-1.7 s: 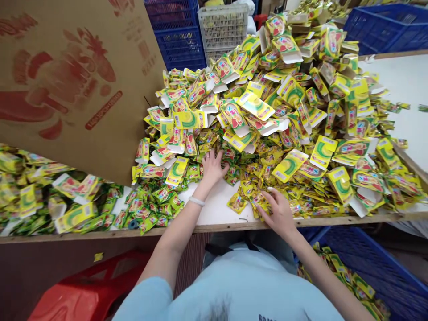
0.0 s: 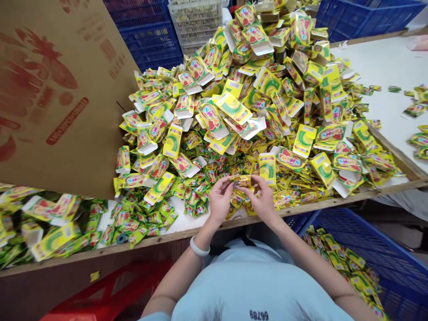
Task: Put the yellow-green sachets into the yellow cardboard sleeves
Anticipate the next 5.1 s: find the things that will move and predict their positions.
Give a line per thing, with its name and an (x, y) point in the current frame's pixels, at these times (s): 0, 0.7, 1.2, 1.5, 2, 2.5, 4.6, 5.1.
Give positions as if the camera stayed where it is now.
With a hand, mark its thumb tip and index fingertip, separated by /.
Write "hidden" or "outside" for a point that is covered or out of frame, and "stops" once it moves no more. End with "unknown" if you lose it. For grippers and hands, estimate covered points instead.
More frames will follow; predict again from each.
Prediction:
yellow cardboard sleeve: (267, 169) (270, 166) (239, 177) (237, 201) (251, 226) outside hidden hidden
yellow cardboard sleeve: (290, 160) (290, 160) (290, 160) (290, 160) (290, 160) (290, 160) (249, 203) (257, 217)
bunch of yellow-green sachets: (241, 180) (299, 189) (290, 172) (253, 188) hidden hidden hidden hidden
bunch of yellow-green sachets: hidden hidden hidden hidden hidden hidden (265, 194) (283, 226)
left hand: (234, 183)/(234, 178) (274, 173)/(259, 158) (248, 179)/(248, 173) (256, 219)/(251, 186) (265, 250)/(263, 205) (232, 197)/(238, 184) (265, 215)/(258, 182) (263, 226)/(255, 179)
right hand: (243, 187)/(248, 176) (290, 194)/(291, 191) (285, 179)/(284, 177) (252, 194)/(248, 195) (267, 234)/(259, 241) (383, 146)/(378, 155) (262, 198)/(256, 199) (285, 230)/(279, 228)

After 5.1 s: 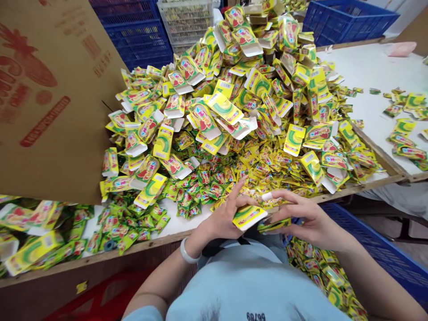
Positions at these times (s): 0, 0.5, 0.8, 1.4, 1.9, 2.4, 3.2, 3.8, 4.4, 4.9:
yellow cardboard sleeve: (249, 217) (250, 214) (255, 226) (380, 136) hidden hidden hidden hidden hidden hidden
yellow cardboard sleeve: (224, 108) (224, 108) (224, 108) (224, 108) (224, 108) (224, 108) (228, 107) (233, 206) (251, 226) (260, 227)
bunch of yellow-green sachets: (274, 225) (261, 205) hidden hidden hidden hidden hidden hidden hidden hidden
bunch of yellow-green sachets: hidden hidden hidden hidden (233, 190) (237, 196) (258, 194) (245, 190) hidden hidden
left hand: (256, 226)/(247, 180) (263, 224)/(250, 180) (270, 247)/(260, 198) (213, 195)/(220, 190) (221, 191)/(221, 197) (244, 206)/(238, 204) (224, 108)/(230, 100) (255, 224)/(248, 211) (258, 250)/(258, 228) (273, 261)/(269, 220)
right hand: (276, 229)/(270, 227) (269, 210)/(256, 213) (269, 236)/(261, 239) (269, 183)/(276, 180) (239, 191)/(247, 191) (242, 197)/(244, 197) (260, 198)/(256, 198) (248, 198)/(245, 196) (262, 225)/(256, 229) (273, 232)/(272, 241)

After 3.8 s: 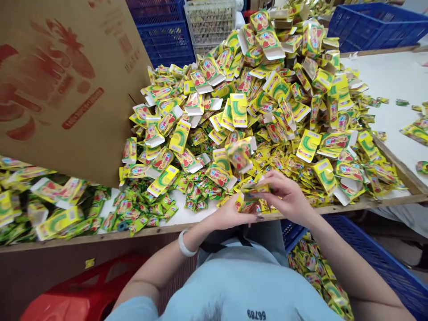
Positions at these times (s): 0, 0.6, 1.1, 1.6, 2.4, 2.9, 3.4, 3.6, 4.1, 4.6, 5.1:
yellow cardboard sleeve: (241, 202) (256, 224) (266, 227) hidden hidden hidden hidden hidden hidden hidden hidden
yellow cardboard sleeve: hidden (237, 175) (237, 175) (237, 175) (237, 175) (246, 177) (245, 195) (247, 201) (262, 220) hidden hidden
bunch of yellow-green sachets: hidden hidden hidden hidden (233, 202) (284, 187) (261, 192) (262, 197) hidden hidden hidden
left hand: (262, 222)/(256, 209) (262, 248)/(263, 227) (276, 261)/(275, 221) (197, 200)/(194, 188) (226, 209)/(231, 207) (244, 183)/(244, 172) (257, 216)/(254, 187) (255, 221)/(255, 192) (256, 237)/(256, 204) (213, 216)/(208, 210) (227, 221)/(226, 204)
right hand: (258, 195)/(255, 193) (268, 224)/(262, 227) (280, 232)/(278, 241) (272, 181)/(277, 181) (234, 209)/(237, 204) (281, 190)/(284, 187) (271, 194)/(261, 193) (269, 201)/(258, 201) (281, 225)/(277, 227) unknown

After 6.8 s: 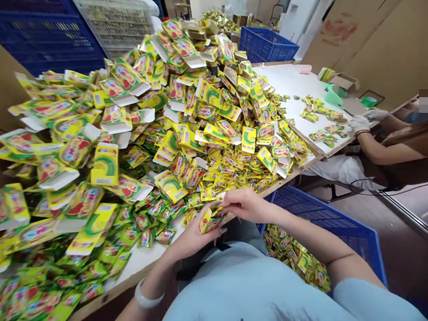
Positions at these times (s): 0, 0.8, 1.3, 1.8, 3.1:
yellow cardboard sleeve: (209, 219) (220, 226) hidden hidden hidden
yellow cardboard sleeve: (195, 174) (195, 174) (195, 174) (195, 174) (194, 186)
left hand: (222, 230)/(218, 208) (234, 240)/(228, 235) (226, 237)/(229, 221) (192, 214)/(196, 208) (200, 190)/(194, 186)
right hand: (221, 210)/(220, 213) (229, 225)/(223, 233) unknown

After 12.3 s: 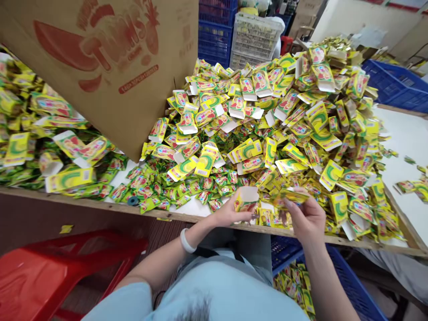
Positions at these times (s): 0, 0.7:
yellow cardboard sleeve: (245, 200) (245, 231)
left hand: (255, 218)/(255, 196) (249, 252)/(254, 210)
right hand: (281, 203)/(283, 200) (263, 234)/(256, 238)

